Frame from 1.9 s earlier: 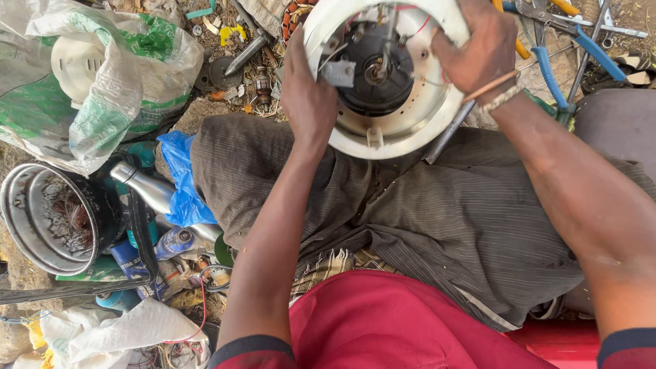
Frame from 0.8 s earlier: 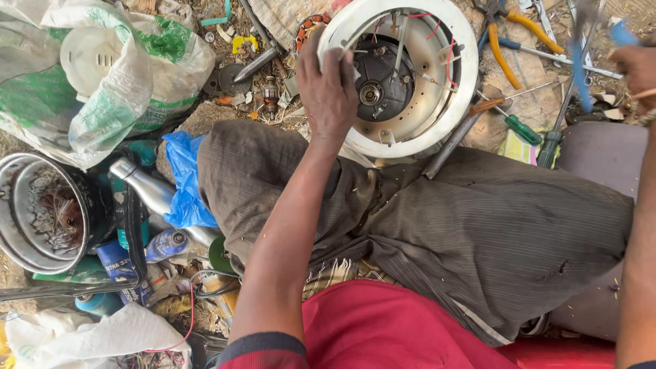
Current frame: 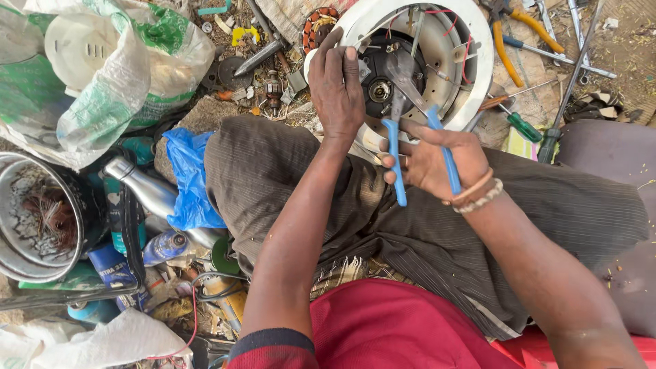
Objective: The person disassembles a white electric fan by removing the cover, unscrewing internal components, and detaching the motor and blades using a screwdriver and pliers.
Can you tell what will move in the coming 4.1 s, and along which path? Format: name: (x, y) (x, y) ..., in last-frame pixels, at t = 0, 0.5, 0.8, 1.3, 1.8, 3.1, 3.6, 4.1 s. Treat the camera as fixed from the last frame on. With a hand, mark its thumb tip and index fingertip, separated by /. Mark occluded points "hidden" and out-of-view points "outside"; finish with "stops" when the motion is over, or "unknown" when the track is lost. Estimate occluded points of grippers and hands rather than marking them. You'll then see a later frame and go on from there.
white round plastic appliance housing: (406, 71) (403, 58) (403, 57) (406, 74) stops
blue-handled metal snips: (414, 118) (400, 97) (398, 86) (539, 96) (577, 38) (527, 80) (562, 47) (540, 53)
round grey metal plate: (384, 80) (382, 77) (388, 70) (389, 79) (403, 82) (391, 78) (388, 75) (378, 81)
left hand: (352, 50)/(349, 55) (356, 57)/(354, 58) (356, 58)/(355, 64) (366, 58)/(359, 52) (383, 66)/(392, 47) (393, 76)/(387, 67) (397, 81)/(392, 68) (373, 94)/(379, 81)
right hand: (426, 127)/(393, 124) (414, 102)/(380, 102) (413, 87)/(382, 92) (517, 125)/(508, 108) (540, 55)/(573, 29) (492, 120)/(541, 56) (547, 47)/(551, 50) (522, 74)/(572, 39)

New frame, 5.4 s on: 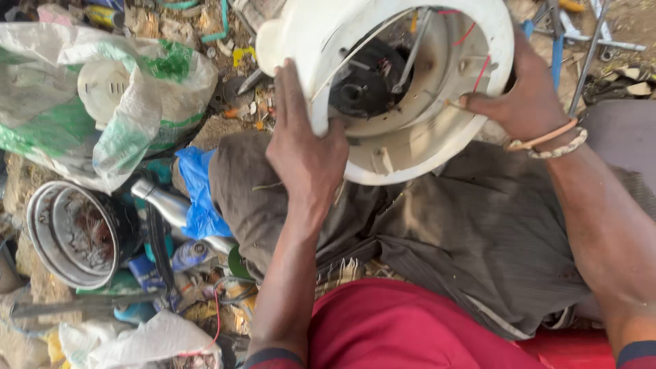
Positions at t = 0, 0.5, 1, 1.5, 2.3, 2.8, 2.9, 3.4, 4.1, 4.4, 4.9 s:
white round plastic appliance housing: (393, 77) (379, 68) (378, 68) (380, 68) (391, 72) (400, 71) (406, 75) (402, 76) hidden hidden hidden
round grey metal plate: (361, 82) (357, 74) (358, 78) (354, 79) (309, 93) (309, 93) (309, 93) (309, 93) (309, 93) (309, 93) (328, 101)
left hand: (332, 117)/(282, 54) (242, 47)/(232, 42) (259, 54)/(288, 60) (261, 54)/(288, 57) (270, 53)/(299, 50) (277, 65)/(297, 60) (286, 73)/(299, 66) (286, 144)/(279, 100) (230, 146)/(232, 123) (273, 76)/(258, 67) (314, 105)/(287, 89)
right hand: (461, 96)/(485, 14) (452, 87)/(468, 28) (403, 104)/(424, 49) (368, 92)/(371, 87) (453, 64)/(500, 10) (482, 97)/(504, 56) (488, 101)/(505, 63) (496, 109)/(460, 96) (308, 146)/(291, 113) (438, 180)/(430, 154) (529, 79)/(544, 90)

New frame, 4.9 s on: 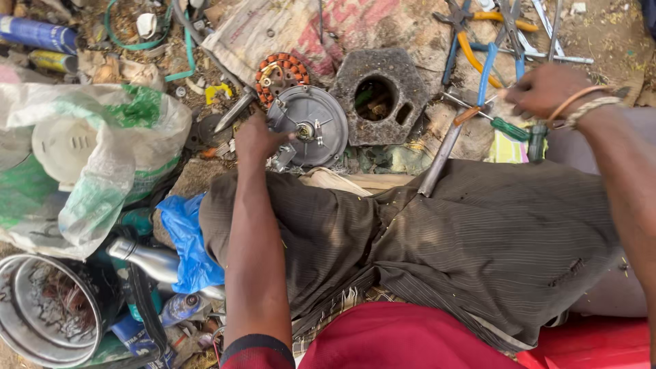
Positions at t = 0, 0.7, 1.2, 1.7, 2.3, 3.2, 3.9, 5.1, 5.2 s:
round grey metal plate: (306, 128) (365, 101) (372, 95) (372, 89) (379, 79) (381, 89) (381, 90) (388, 83) (389, 84)
hammer with steel handle: (447, 149) (447, 149) (480, 133) (471, 133) (472, 120) (494, 46) (409, 90) (411, 92) (408, 101)
left hand: (293, 133)/(263, 119) (339, 71)/(329, 71) (359, 127)/(328, 62) (379, 119)/(381, 115) (216, 131)/(208, 113) (340, 118)/(338, 104) (356, 117)/(337, 111) (351, 101)/(338, 82) (338, 110)/(338, 91)
right hand: (497, 96)/(510, 103) (469, 103)/(501, 88) (459, 108)/(458, 114) (450, 118)/(455, 111) (451, 110)/(451, 111) (464, 84)/(487, 57) (413, 116)/(426, 103) (418, 123)/(429, 99) (417, 126)/(423, 95)

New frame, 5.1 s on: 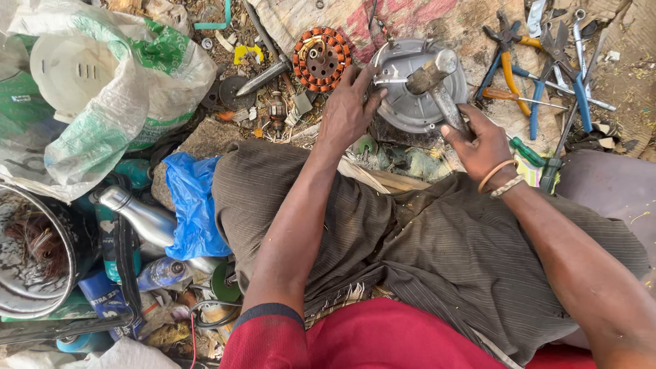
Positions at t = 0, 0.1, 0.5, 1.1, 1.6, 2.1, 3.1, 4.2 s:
round grey metal plate: (417, 86) (417, 88) (403, 95) (419, 97) (456, 89) (447, 85) hidden hidden
hammer with steel handle: (444, 99) (439, 108) (477, 82) (482, 136) (475, 140) stops
left hand: (385, 95)/(375, 73) (368, 101)/(373, 82) (365, 106)/(372, 95) (376, 114)/(379, 98) (403, 129)/(401, 116) (411, 147)/(411, 131) (235, 63)/(262, 41) (282, 59)/(274, 52)
right hand: (445, 131)/(459, 111) (442, 134)/(455, 105) (463, 106)/(476, 85) (473, 80)/(468, 79) (517, 78)/(484, 58) (546, 70)/(481, 54) (510, 72)/(490, 74) (490, 81)/(498, 72)

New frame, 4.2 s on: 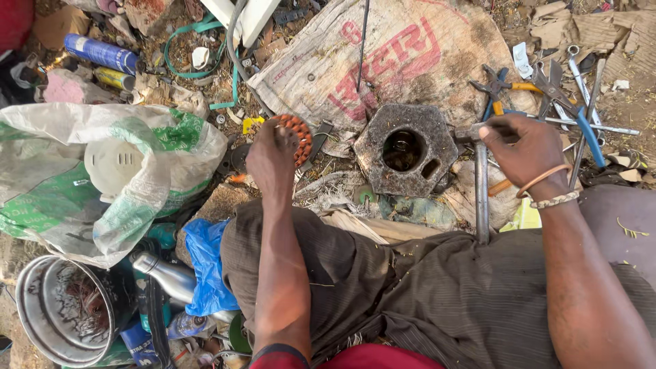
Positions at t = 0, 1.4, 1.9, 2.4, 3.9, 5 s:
white electric fan with wire guard: hidden hidden outside (320, 39) (365, 112) (397, 92)
right hand: (480, 132)/(490, 121) (431, 135)/(435, 123) (521, 81)/(509, 76) (444, 124)/(441, 102) (358, 132)/(357, 106) (399, 102)/(422, 102)

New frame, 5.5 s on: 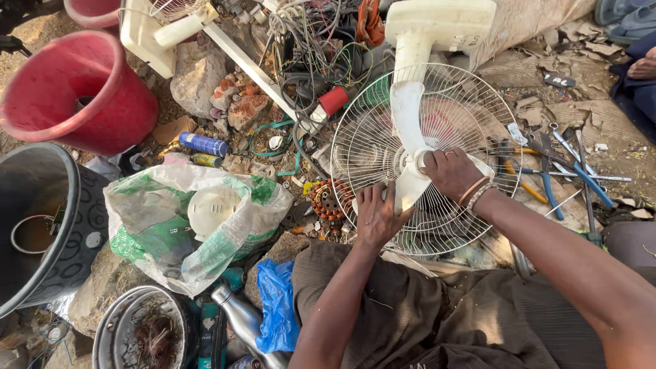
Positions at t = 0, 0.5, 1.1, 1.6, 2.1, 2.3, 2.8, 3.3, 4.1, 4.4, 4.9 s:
left hand: (415, 211)/(391, 181) (413, 223)/(393, 184) (396, 218)/(384, 179) (419, 222)/(412, 187) (415, 219)/(411, 189) (412, 221)/(408, 192) (410, 220)/(411, 192) stops
right hand: (425, 169)/(433, 161) (422, 172)/(426, 158) (404, 167)/(411, 156) (433, 158)/(447, 158) (432, 156)/(449, 170) (430, 172)/(445, 159) (429, 170)/(447, 162) (428, 165)/(443, 160) (434, 160)/(453, 168) (430, 170)/(448, 158) (433, 171)/(449, 161)

